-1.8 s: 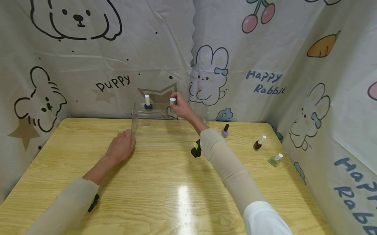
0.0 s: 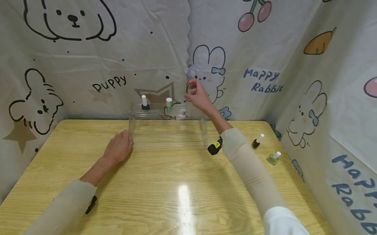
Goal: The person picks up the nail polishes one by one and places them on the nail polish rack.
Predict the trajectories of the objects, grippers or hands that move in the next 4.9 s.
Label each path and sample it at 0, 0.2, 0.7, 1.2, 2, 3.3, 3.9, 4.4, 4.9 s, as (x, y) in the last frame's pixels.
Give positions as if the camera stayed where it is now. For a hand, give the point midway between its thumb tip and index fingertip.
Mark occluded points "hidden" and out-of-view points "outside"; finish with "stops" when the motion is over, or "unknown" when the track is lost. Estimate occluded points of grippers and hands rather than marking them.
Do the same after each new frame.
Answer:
purple nail polish with black cap: (223, 130) (223, 130) (223, 130) (223, 130) (223, 130) (225, 122) (216, 107) (204, 100) (196, 100)
right hand: (187, 90) (193, 91) (216, 95) (229, 111) (224, 124) (224, 120) (217, 107) (206, 99) (198, 99)

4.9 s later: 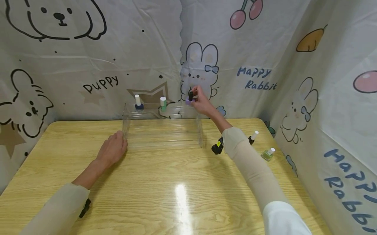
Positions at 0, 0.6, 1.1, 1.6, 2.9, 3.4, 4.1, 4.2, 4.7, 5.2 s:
right hand: (192, 98) (191, 100) (190, 101) (190, 101) (192, 100) (202, 99) (229, 105) (232, 107) (248, 117) (252, 125)

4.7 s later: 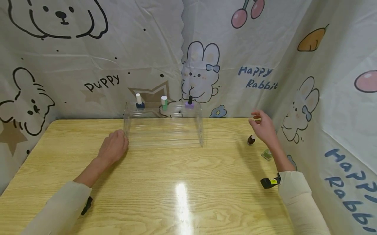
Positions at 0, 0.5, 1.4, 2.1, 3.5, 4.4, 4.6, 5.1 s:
dark brown nail polish with white cap: (252, 138) (252, 138) (252, 138) (254, 136) (249, 127) (216, 114) (207, 112) (187, 111)
right hand: (248, 117) (252, 124) (256, 130) (252, 135) (247, 127) (215, 114) (207, 111) (187, 110)

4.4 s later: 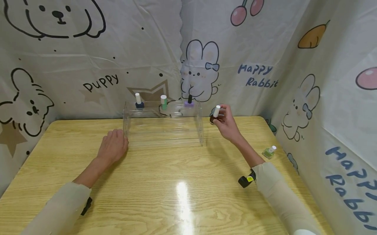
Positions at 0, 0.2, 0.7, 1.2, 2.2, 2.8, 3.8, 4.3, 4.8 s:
dark brown nail polish with white cap: (215, 114) (207, 112) (186, 111) (167, 109) (145, 110) (140, 110) (137, 113) stops
right hand: (215, 113) (207, 110) (186, 109) (168, 108) (146, 109) (142, 108) (139, 112) (139, 112) (143, 112)

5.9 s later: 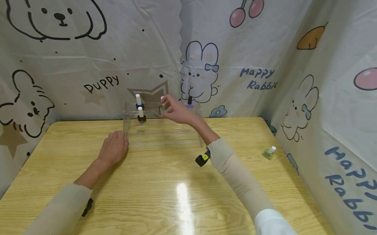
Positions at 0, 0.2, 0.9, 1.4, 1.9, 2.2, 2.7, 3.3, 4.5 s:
right hand: (162, 110) (171, 107) (202, 113) (226, 118) (248, 122) (261, 126) (267, 136) (268, 143) (267, 150)

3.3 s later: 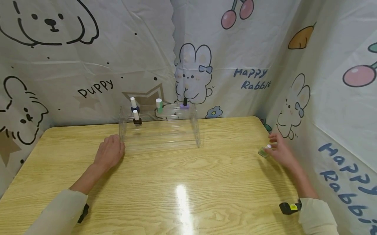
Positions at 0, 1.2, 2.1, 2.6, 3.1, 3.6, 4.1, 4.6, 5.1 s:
olive green nail polish with white cap: (265, 151) (263, 150) (259, 135) (244, 126) (226, 117) (206, 110) (186, 108) (169, 108) (164, 113)
right hand: (264, 142) (263, 149) (259, 133) (244, 123) (228, 115) (207, 109) (187, 107) (171, 107) (165, 110)

